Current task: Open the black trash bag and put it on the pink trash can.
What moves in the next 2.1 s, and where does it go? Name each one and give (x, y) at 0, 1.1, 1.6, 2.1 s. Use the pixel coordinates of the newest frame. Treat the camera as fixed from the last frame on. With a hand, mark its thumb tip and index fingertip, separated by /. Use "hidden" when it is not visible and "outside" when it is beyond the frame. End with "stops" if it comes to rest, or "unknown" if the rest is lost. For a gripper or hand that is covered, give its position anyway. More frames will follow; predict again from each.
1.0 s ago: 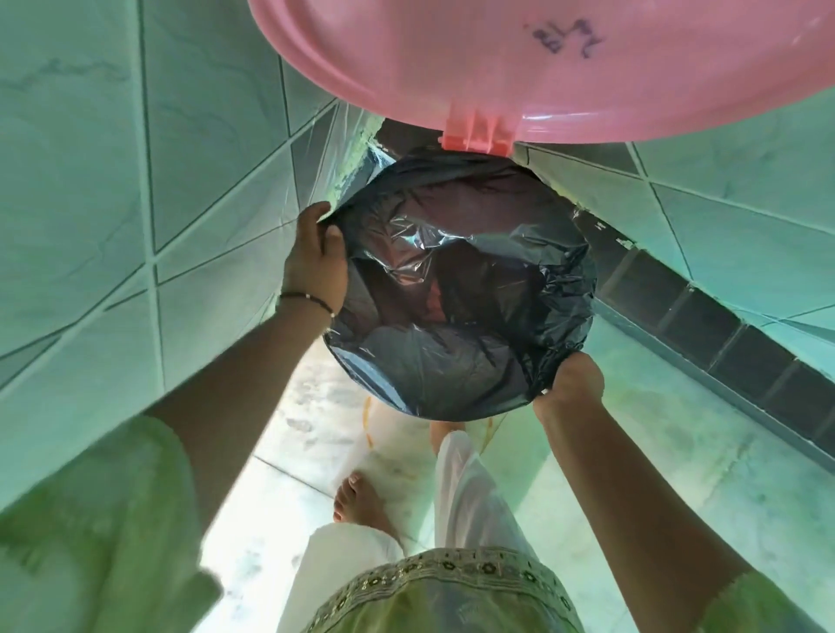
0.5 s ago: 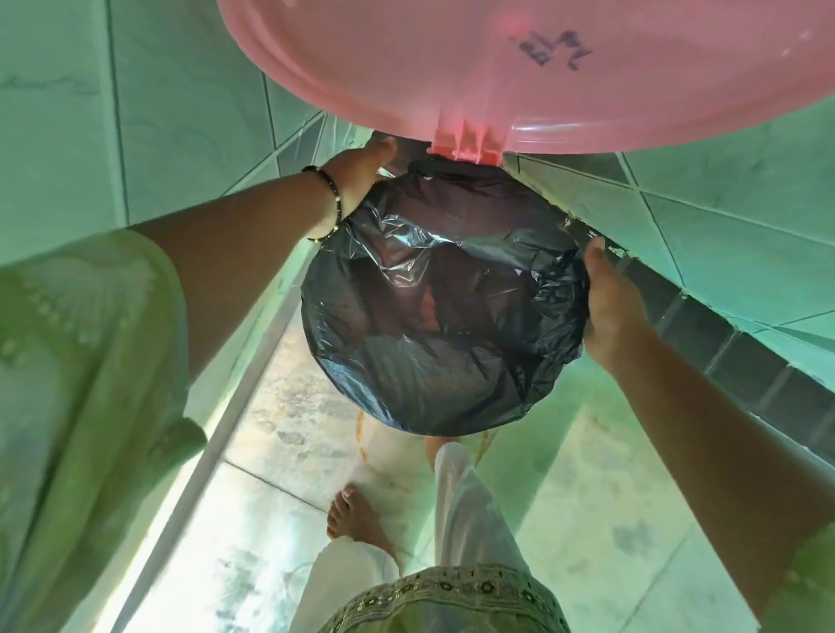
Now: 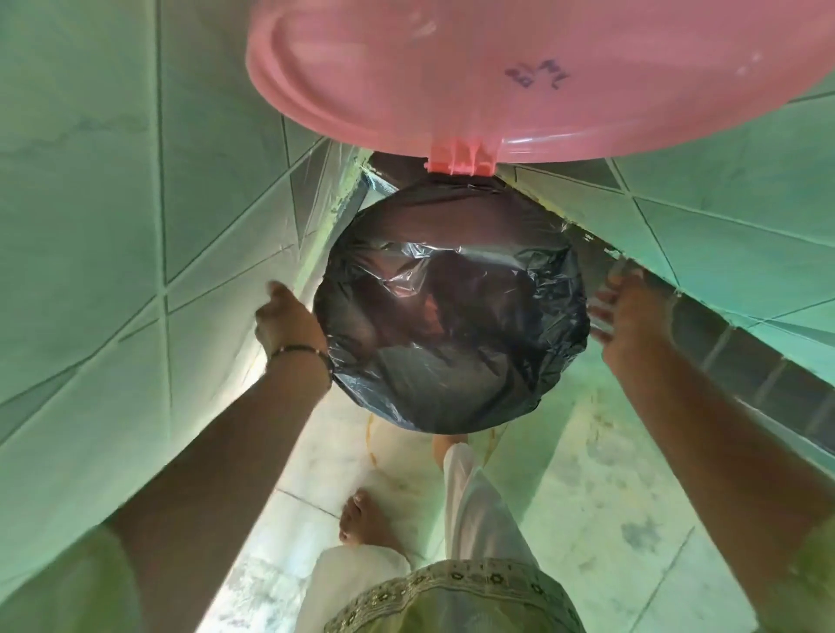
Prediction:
pink trash can lid: (535, 68) (540, 51) (495, 235) (452, 307)
left hand: (271, 286)/(283, 301) (260, 89)/(258, 51) (208, 216)/(283, 198) (365, 334)/(301, 307)
right hand: (618, 276)/(592, 277) (771, 136)/(743, 106) (787, 262)/(741, 231) (540, 379)/(581, 335)

